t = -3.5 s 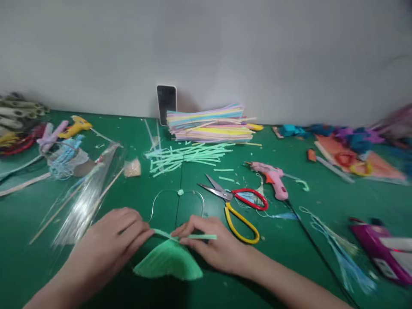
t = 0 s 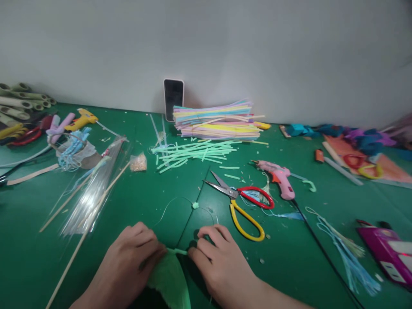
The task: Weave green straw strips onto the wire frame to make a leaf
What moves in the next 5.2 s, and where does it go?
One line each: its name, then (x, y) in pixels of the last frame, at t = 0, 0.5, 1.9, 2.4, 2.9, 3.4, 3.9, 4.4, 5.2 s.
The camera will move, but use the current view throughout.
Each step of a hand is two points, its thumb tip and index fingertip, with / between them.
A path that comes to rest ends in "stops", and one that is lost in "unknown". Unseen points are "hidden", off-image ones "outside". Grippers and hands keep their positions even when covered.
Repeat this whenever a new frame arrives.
green woven leaf on wire frame: (170, 277) (175, 272) hidden hidden (160, 179) (201, 196) (203, 178) (205, 179) (197, 195)
left hand: (162, 246)/(160, 258) (175, 244)/(174, 246) unknown
right hand: (194, 252)/(191, 255) (182, 245)/(186, 248) (215, 198)/(207, 195) (231, 152)/(228, 154) (208, 168)/(203, 164) (213, 184)/(212, 189) (216, 180)/(215, 183) (218, 181)/(215, 184) (215, 182)/(211, 186)

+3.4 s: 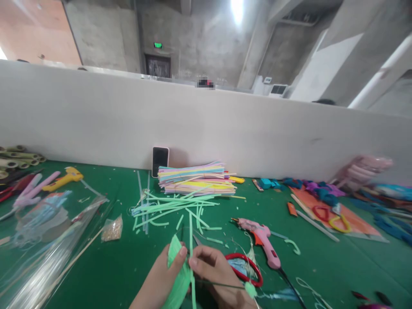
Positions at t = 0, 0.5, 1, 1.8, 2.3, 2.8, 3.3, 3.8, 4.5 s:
green woven leaf on wire frame: (178, 276) (182, 247) (184, 250) (173, 274) (175, 294) (174, 292) (173, 290) (161, 274) (164, 281)
left hand: (187, 241)/(186, 248) (185, 273)/(186, 281) (182, 271)/(180, 290) (188, 267)/(184, 256) (191, 273)/(192, 266) (190, 274)/(191, 272) (189, 275)/(189, 276) (172, 245)/(170, 247) (172, 242)/(170, 254)
right hand: (190, 259)/(191, 263) (195, 252)/(196, 254) (196, 253)/(195, 256) (193, 255)/(191, 260) (191, 263)/(191, 266) (188, 265)/(187, 262) (188, 262)/(187, 260) (187, 265)/(187, 271) (171, 305)/(182, 306)

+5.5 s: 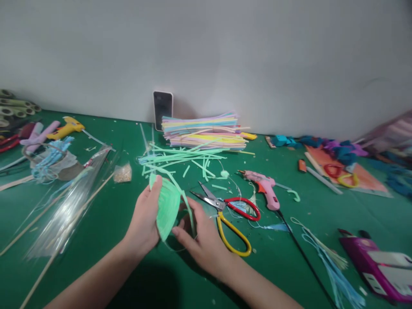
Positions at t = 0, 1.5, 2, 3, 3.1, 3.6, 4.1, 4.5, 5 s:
green woven leaf on wire frame: (167, 207) (161, 204) (161, 207) (184, 219) (185, 221) (186, 223) (186, 219) (179, 232) (203, 186)
left hand: (166, 176)/(169, 188) (170, 185)/(172, 184) (174, 188)/(173, 186) (199, 209)/(200, 205) (200, 210)/(202, 206) (201, 213)/(203, 215) (198, 209)/(201, 210) (195, 232)/(205, 227) (203, 211)/(201, 203)
right hand: (173, 231)/(179, 198) (189, 229)/(195, 196) (178, 261)/(178, 207) (205, 211)/(205, 209) (206, 211)/(205, 209) (204, 215)/(203, 211) (205, 214)/(204, 200) (196, 227)/(197, 231) (214, 196)/(211, 206)

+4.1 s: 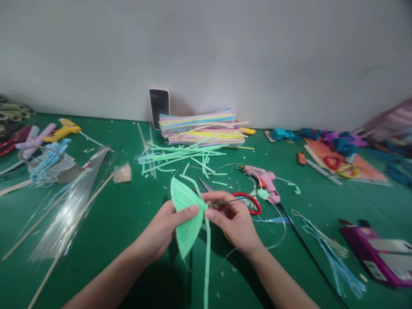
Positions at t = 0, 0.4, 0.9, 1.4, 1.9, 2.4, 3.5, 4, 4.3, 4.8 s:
green woven leaf on wire frame: (187, 215) (180, 229) (203, 183) (192, 187) (193, 186) (199, 179) (215, 173) (222, 176) (219, 185) (212, 199)
left hand: (199, 205)/(202, 206) (197, 229)/(206, 223) (204, 208)/(202, 200) (202, 202)/(201, 205) (200, 202)/(193, 207) (197, 200)/(194, 196) (202, 212)/(200, 221) (189, 202)/(195, 199) (178, 200)/(192, 189) (193, 198)/(189, 213)
right hand: (205, 210)/(204, 196) (197, 223)/(199, 227) (214, 192)/(211, 202) (203, 194)/(205, 208) (205, 193)/(206, 206) (199, 199)/(196, 201) (207, 191)/(204, 192) (205, 192)/(201, 185) (202, 198)/(202, 193) (199, 206)/(195, 205)

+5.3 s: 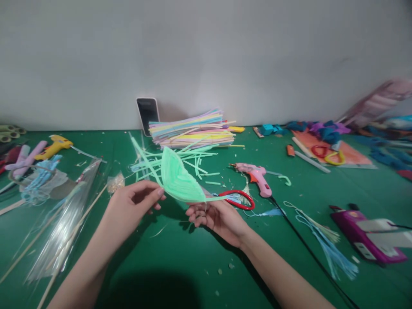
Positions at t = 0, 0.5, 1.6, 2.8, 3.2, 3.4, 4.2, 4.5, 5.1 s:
green woven leaf on wire frame: (180, 179) (194, 181) (187, 184) (181, 182) (180, 182) (180, 182) (166, 182) (169, 183) (175, 186)
left hand: (165, 189)/(163, 195) (180, 191)/(178, 197) (186, 200)/(178, 208) (181, 196)/(164, 213) (181, 197)/(164, 214) (183, 200)/(173, 209) (177, 198)/(174, 206) (178, 200)/(175, 209) (183, 202)/(178, 210)
right hand: (203, 201)/(191, 206) (200, 200)/(189, 204) (198, 204)/(204, 203) (205, 199)/(214, 199) (205, 197)/(214, 201) (204, 196)/(212, 201) (221, 189)/(204, 183) (212, 186)/(193, 197) (207, 191)/(197, 199)

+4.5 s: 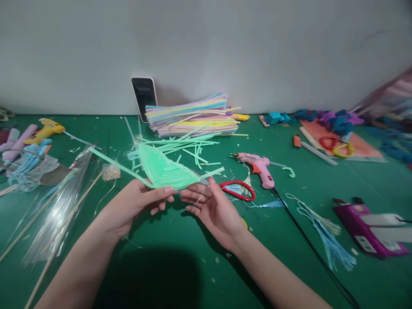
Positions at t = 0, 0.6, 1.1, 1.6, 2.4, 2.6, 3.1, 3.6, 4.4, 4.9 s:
green woven leaf on wire frame: (165, 171) (172, 174) (172, 176) (171, 175) (172, 175) (172, 176) (172, 176) (169, 174) (177, 178) (173, 176)
left hand: (175, 190)/(171, 198) (179, 192)/(175, 200) (180, 194)/(177, 202) (180, 193)/(177, 200) (182, 194)/(178, 201) (182, 194)/(178, 201) (185, 194)/(182, 199) (181, 190)/(177, 199) (185, 192)/(180, 204) (182, 194)/(177, 200)
right hand: (212, 175)/(190, 187) (206, 181)/(195, 188) (207, 183)/(200, 187) (206, 181)/(199, 186) (208, 184)/(199, 186) (208, 182)/(197, 188) (201, 185)/(200, 177) (205, 179)/(188, 190) (188, 198)/(186, 194) (197, 190)/(198, 193)

